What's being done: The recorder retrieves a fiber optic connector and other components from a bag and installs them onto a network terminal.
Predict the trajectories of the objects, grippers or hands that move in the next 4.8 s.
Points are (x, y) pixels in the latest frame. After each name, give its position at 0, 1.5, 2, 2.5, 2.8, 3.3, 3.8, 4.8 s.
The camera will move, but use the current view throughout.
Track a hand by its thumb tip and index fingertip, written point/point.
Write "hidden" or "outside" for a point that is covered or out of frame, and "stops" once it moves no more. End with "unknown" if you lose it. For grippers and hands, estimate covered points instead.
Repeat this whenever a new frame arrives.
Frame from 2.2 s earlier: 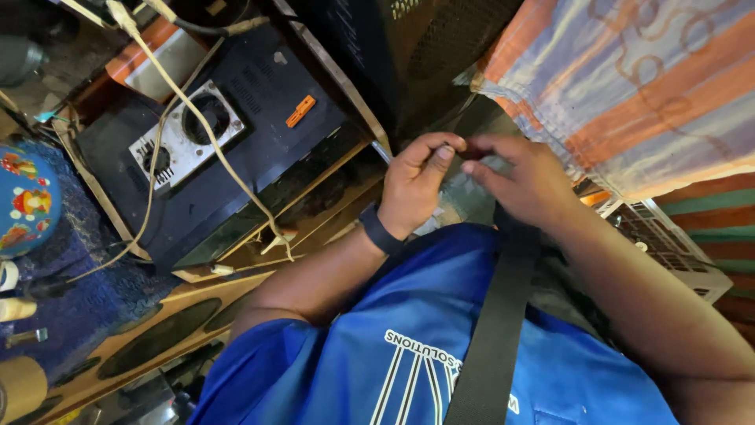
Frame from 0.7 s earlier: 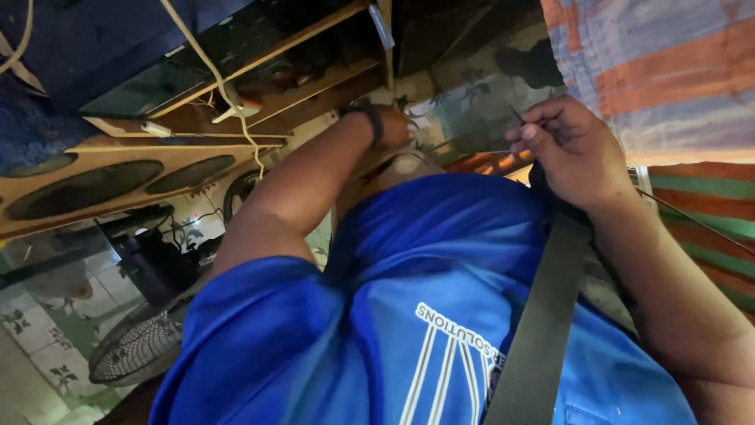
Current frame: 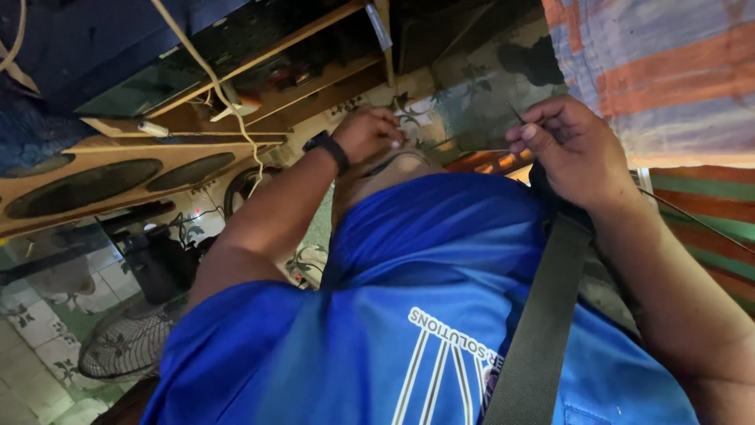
left hand: (394, 147)/(399, 142) (362, 145)/(368, 134) (356, 162)/(363, 147) (353, 121)/(352, 126) (359, 123)/(362, 115) (365, 155)/(362, 148) (356, 147)/(359, 143) (344, 137)/(346, 126)

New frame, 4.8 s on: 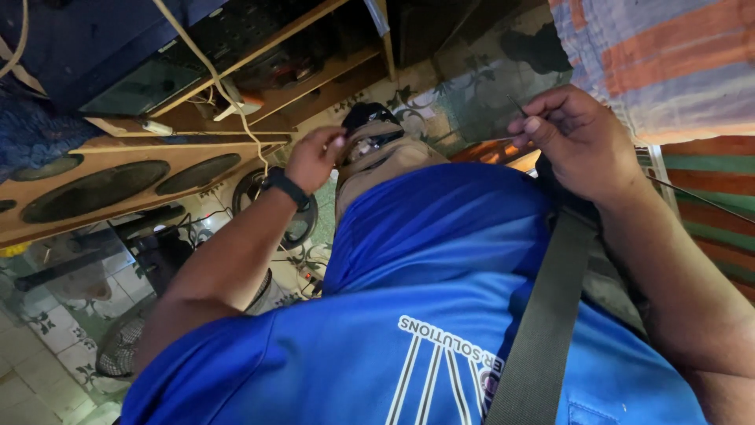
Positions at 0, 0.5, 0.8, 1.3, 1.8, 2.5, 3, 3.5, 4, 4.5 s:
thin black fiber optic cable: (525, 113) (548, 109) (568, 139) (698, 193) outside outside outside outside outside outside
black shoulder bag with buckle flap: hidden (574, 270) (546, 268) (588, 295) (613, 276) (583, 265) (670, 324) (673, 316) (672, 322) (638, 321)
left hand: (340, 141)/(342, 130) (379, 140)/(382, 124) (542, 303)/(573, 266) (602, 364)/(620, 340) (707, 349)/(730, 324) (583, 246)/(573, 232) outside/(640, 401) outside/(639, 385) (727, 399)/(705, 360) (692, 335)/(696, 307)
right hand: (531, 124)/(530, 112) (554, 123)/(558, 109) (584, 162)/(576, 160) (641, 258)/(668, 213) (731, 140)/(743, 122) outside outside outside/(739, 153) outside/(735, 157) outside

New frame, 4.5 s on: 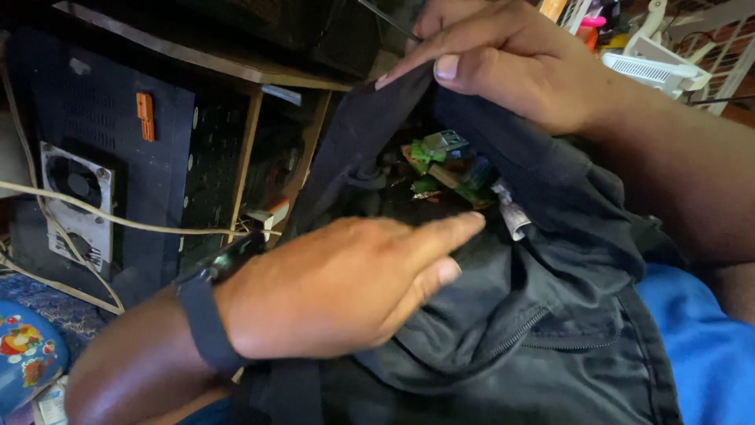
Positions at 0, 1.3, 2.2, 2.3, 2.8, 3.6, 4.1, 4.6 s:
thin black fiber optic cable: (407, 33) hidden (479, 24) (477, 26) (475, 29) hidden hidden (494, 60)
black shoulder bag with buckle flap: (495, 266) (505, 256) (473, 252) (470, 252) (468, 251) (469, 254) (482, 247) (483, 245)
bunch of green and blue fiber connectors: (446, 165) hidden hidden (434, 157) (434, 170) (429, 169) hidden hidden
left hand: (450, 300)/(488, 242) (422, 200)/(473, 145) (431, 171)/(458, 148) (431, 176)/(451, 141) (433, 211)/(442, 147) (427, 192)/(448, 151) (454, 163)/(459, 150) (440, 176)/(451, 160)
right hand: (447, 75)/(400, 79) (498, 28)/(462, 40) (566, 8)/(445, 51) (565, 22)/(446, 53) (549, 34)/(444, 57) (532, 68)/(462, 59) (558, 81)/(479, 29) (483, 116)/(465, 88)

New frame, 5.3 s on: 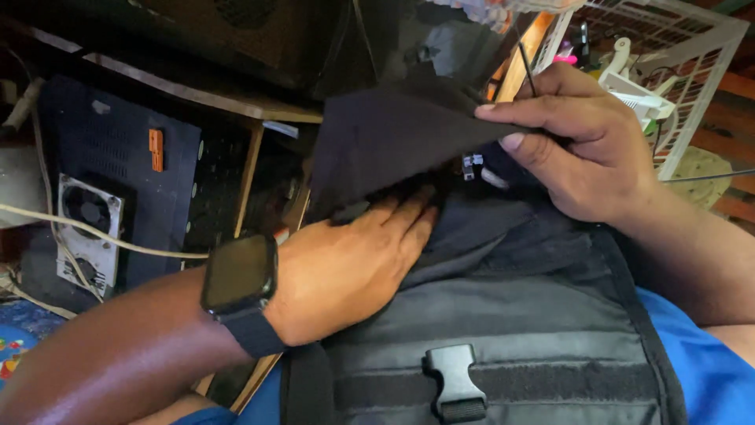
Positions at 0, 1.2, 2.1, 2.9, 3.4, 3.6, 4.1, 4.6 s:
thin black fiber optic cable: (531, 80) (522, 59) (532, 56) (526, 57) (515, 61) (513, 61) (496, 56) (493, 62)
black shoulder bag with buckle flap: (472, 260) (469, 260) (467, 246) (454, 252) stops
white plastic connector parts: hidden hidden hidden (460, 171) (453, 172) (453, 178) (430, 167) (414, 158)
left hand: (397, 255)/(428, 205) (438, 213)/(433, 213) (469, 168)/(474, 163) (443, 214)/(472, 169) (448, 205)/(456, 185) (454, 216)/(450, 192) (418, 188)/(420, 156) (417, 225)/(410, 210)
right hand: (506, 138)/(492, 107) (492, 124)/(480, 90) (495, 123)/(487, 91) (492, 124)/(482, 96) (484, 127)/(474, 98) (484, 127)/(471, 97) (477, 127)/(465, 94) (478, 135)/(471, 104)

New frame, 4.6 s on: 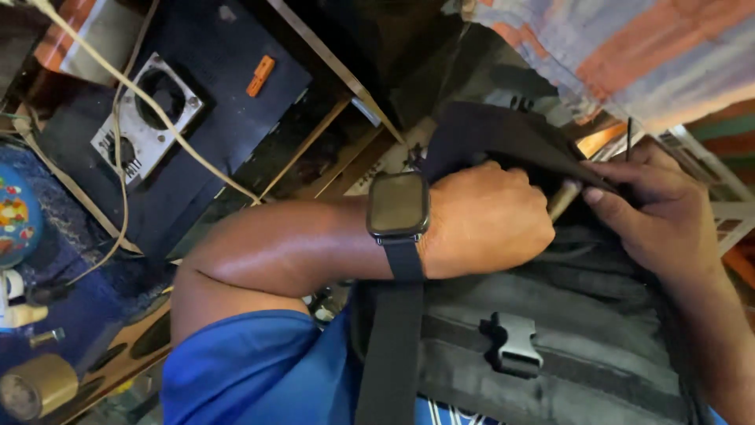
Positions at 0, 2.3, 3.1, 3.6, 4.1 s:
thin black fiber optic cable: (629, 148) (664, 156) (661, 142) (650, 125) (679, 118)
orange plastic fiber holder: (261, 76) (261, 76) (261, 76) (261, 76) (287, 71)
black shoulder bag with buckle flap: (519, 277) (575, 270) (575, 270) (560, 260) (563, 258)
left hand: (520, 243)/(512, 229) outside (494, 142)/(511, 98) (488, 176)/(520, 135) (287, 78)/(275, 58)
right hand: (587, 197)/(590, 170) (666, 179)/(666, 166) (657, 173)/(664, 173) (646, 164)/(641, 159) (672, 157)/(672, 152)

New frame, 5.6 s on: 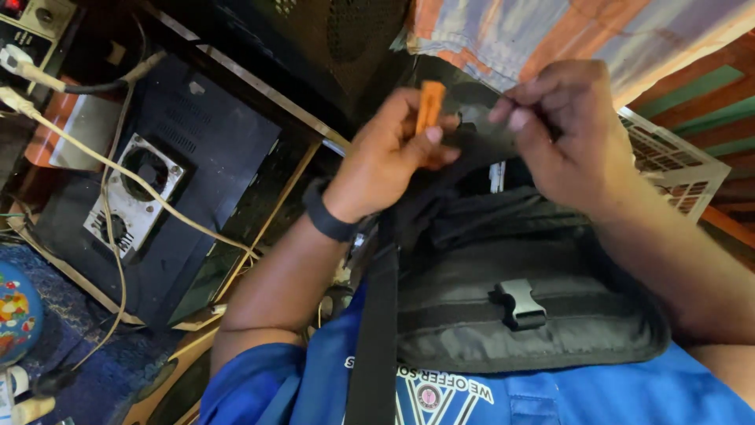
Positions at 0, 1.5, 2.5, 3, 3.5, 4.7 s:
thin black fiber optic cable: (510, 99) (466, 118) (466, 118) (467, 122) (461, 123) (452, 113)
orange plastic fiber holder: (429, 111) (443, 104) (445, 103) (446, 105) (441, 109) (431, 109)
left hand: (438, 133)/(445, 114) (446, 115)/(452, 100) (445, 114)/(450, 93) (443, 115)/(450, 98) (436, 117)/(448, 107) (433, 116)/(435, 105)
right hand: (512, 122)/(514, 91) (470, 128)/(475, 120) (474, 130)/(477, 115) (471, 133)/(478, 121) (467, 138)/(471, 125) (450, 126)/(446, 116)

